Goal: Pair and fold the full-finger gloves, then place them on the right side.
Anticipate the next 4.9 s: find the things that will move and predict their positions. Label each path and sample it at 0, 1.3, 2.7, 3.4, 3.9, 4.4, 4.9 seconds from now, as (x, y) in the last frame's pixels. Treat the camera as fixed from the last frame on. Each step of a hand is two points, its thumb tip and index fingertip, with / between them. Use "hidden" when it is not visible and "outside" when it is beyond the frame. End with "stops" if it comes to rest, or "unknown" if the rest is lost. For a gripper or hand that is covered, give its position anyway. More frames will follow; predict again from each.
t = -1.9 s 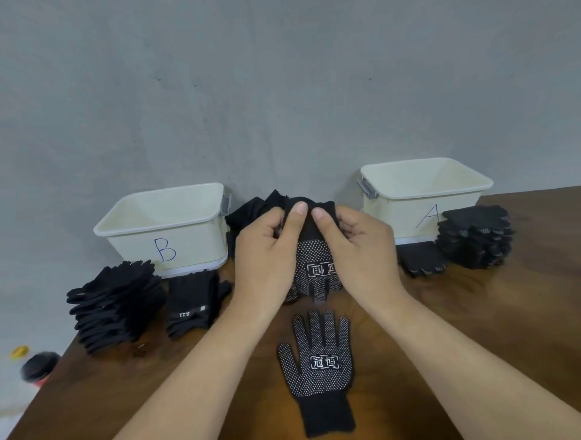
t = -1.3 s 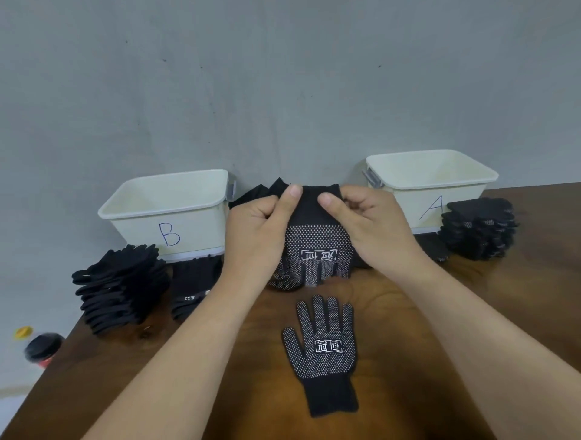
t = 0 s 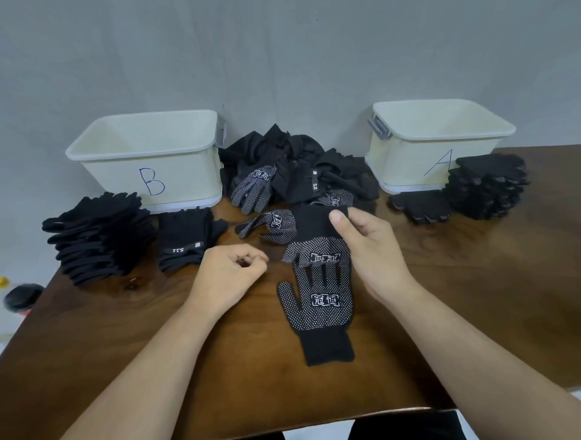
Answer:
black dotted knit glove: (318, 241) (325, 303) (317, 298) (325, 301) (313, 302) stops
left hand: (259, 261)/(269, 263) (305, 337)/(307, 308) (296, 252)/(294, 252) (318, 286)/(314, 271) (268, 292)/(286, 284) (281, 277)/(273, 287) (284, 316)/(295, 308)
right hand: (332, 211)/(337, 235) (364, 293)/(357, 288) (329, 297)/(331, 267) (337, 261)/(328, 242) (312, 313)/(304, 272) (307, 324)/(303, 271) (307, 324)/(303, 272)

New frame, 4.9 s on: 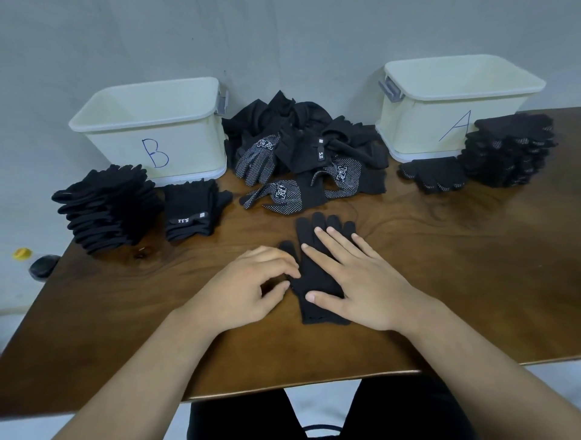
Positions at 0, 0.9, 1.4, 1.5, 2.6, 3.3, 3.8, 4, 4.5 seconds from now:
black dotted knit glove: (316, 270) (318, 273) (323, 266) (323, 266) (332, 269) (335, 259) (332, 264) (332, 263) (356, 263)
black dotted knit glove: (316, 273) (316, 273) (323, 270) (323, 269) (333, 274) (336, 255) (333, 261) (332, 260) (357, 264)
left hand: (287, 283)/(298, 275) (301, 272)/(294, 275) (317, 325)/(309, 306) (318, 320)/(309, 308) (319, 288)/(326, 267) (330, 255)/(311, 228) (313, 257)/(320, 239) (315, 261)/(323, 246) (345, 261)/(339, 253)
right hand: (309, 290)/(306, 241) (306, 301)/(305, 239) (338, 297)/(333, 295) (333, 311)/(333, 305) (346, 273)/(341, 270) (348, 250)/(362, 215) (354, 267)/(333, 248) (354, 265)/(331, 248) (349, 267)/(343, 257)

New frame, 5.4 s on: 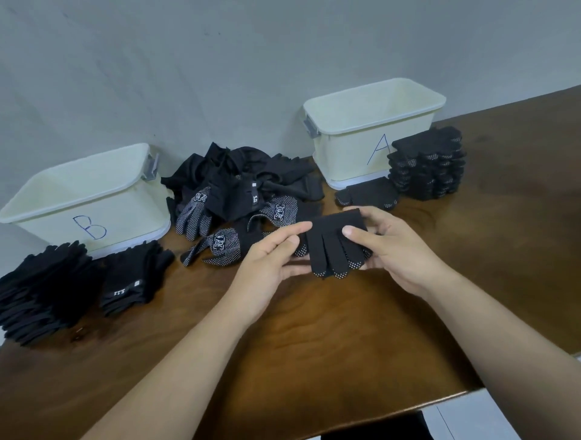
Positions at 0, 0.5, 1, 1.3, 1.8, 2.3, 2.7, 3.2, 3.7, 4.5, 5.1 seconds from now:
black dotted knit glove: (334, 245) (368, 191) stops
black dotted knit glove: (334, 240) (368, 187) stops
black dotted knit glove: (225, 245) (225, 245) (225, 245) (225, 245) (225, 245) (225, 245) (231, 254) (244, 259) (234, 261) (252, 278) (248, 287)
left hand: (292, 239)/(306, 226) (341, 181)/(352, 177) (355, 188)/(354, 183) (358, 196)/(353, 183) (318, 233)/(321, 233) (222, 269)/(228, 268) (206, 262)/(215, 258) (222, 253)/(216, 244) (215, 251)/(205, 248) (239, 276)/(242, 256) (246, 308)/(240, 250)
right hand: (346, 230)/(342, 211) (385, 188)/(381, 176) (383, 187)/(384, 174) (380, 187)/(381, 180) (351, 215)/(348, 203) (280, 237)/(275, 226) (246, 266)/(251, 268) (243, 259)/(240, 240) (247, 254)/(237, 246) (254, 266)/(248, 260) (263, 288)/(243, 256)

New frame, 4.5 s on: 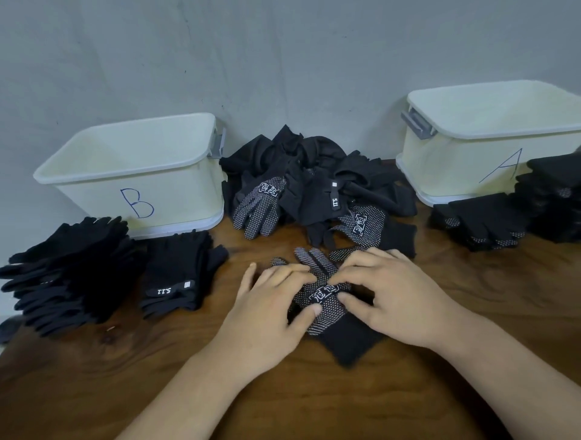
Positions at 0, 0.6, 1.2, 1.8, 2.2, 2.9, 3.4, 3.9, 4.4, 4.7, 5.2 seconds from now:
black dotted knit glove: (327, 304) (322, 316) (318, 322) stops
black dotted knit glove: hidden hidden hidden hidden hidden hidden hidden (310, 157) (318, 57) (351, 132) (364, 208)
black dotted knit glove: (261, 202) (261, 202) (261, 202) (261, 202) (281, 191) (312, 217) stops
black dotted knit glove: (369, 229) (369, 229) (369, 227) (376, 236) (381, 242) stops
black glove with 5.11 strap: (324, 197) (324, 197) (324, 197) (324, 197) (320, 193) (336, 166) (349, 179) (337, 155) (325, 129) (311, 157) (311, 157)
left hand: (320, 303)/(319, 275) (328, 349)/(319, 267) (324, 350)/(323, 280) (281, 259)/(288, 257) (273, 254)/(278, 254) (267, 247)/(255, 273) (271, 250)/(270, 264) (263, 245)/(254, 264) (262, 243)/(259, 276) (266, 249)/(264, 268) (288, 269)/(283, 277)
right hand: (339, 293)/(326, 281) (349, 324)/(323, 275) (370, 254)/(360, 239) (309, 228)/(298, 209) (322, 167)/(308, 160) (338, 133)/(337, 145) (345, 156)/(328, 155) (311, 160)/(309, 162) outside (357, 72)/(354, 74) (373, 210)/(378, 186)

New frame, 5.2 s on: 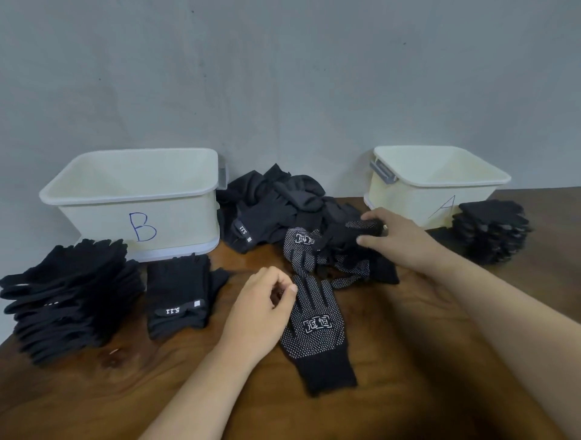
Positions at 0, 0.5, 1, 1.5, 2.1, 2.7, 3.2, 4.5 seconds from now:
black dotted knit glove: (316, 333) (322, 334) (346, 371) (352, 382) stops
black dotted knit glove: (350, 236) (360, 236) (365, 214) (386, 255) (377, 271) (330, 243) (322, 241) (333, 341)
left hand: (292, 286)/(289, 293) (348, 344)/(335, 294) (380, 402)/(358, 323) (365, 223)/(351, 208) (367, 200)/(359, 234) (305, 204)/(296, 226) (297, 208)/(291, 229) (301, 389)/(291, 354)
right hand: (358, 237)/(359, 218) (376, 221)/(375, 198) (386, 188)/(388, 164) (390, 192)/(386, 162) (392, 196)/(374, 219) (328, 196)/(338, 218) (320, 199)/(327, 218) (345, 368)/(333, 346)

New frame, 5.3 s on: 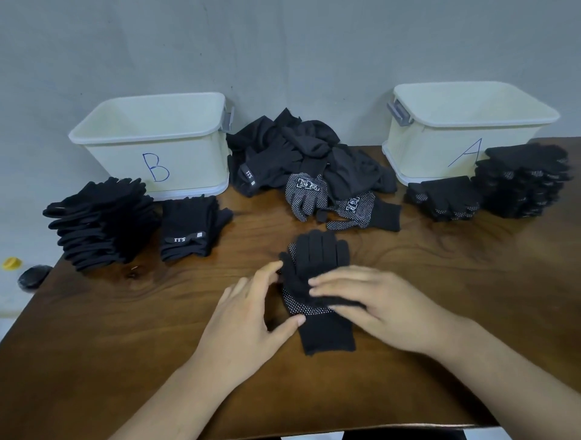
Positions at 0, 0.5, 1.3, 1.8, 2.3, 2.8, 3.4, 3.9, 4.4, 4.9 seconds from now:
black dotted knit glove: (318, 272) (319, 287) (318, 204) (316, 261) (319, 287) stops
left hand: (302, 313)/(277, 255) (294, 313)/(287, 270) (295, 314)/(276, 252) (296, 311)/(272, 247) (294, 312)/(290, 263) (297, 313)/(290, 257) (298, 313)/(289, 256) (300, 312)/(287, 255) (297, 317)/(291, 277) (296, 318)/(299, 289)
right hand: (331, 302)/(312, 286) (334, 327)/(316, 314) (325, 173)/(315, 170) (326, 275)/(314, 268) (324, 335)/(316, 319) (343, 305)/(337, 298) (344, 287)/(356, 304) (347, 288)/(366, 299) (333, 335)/(328, 333) (322, 327)/(319, 326)

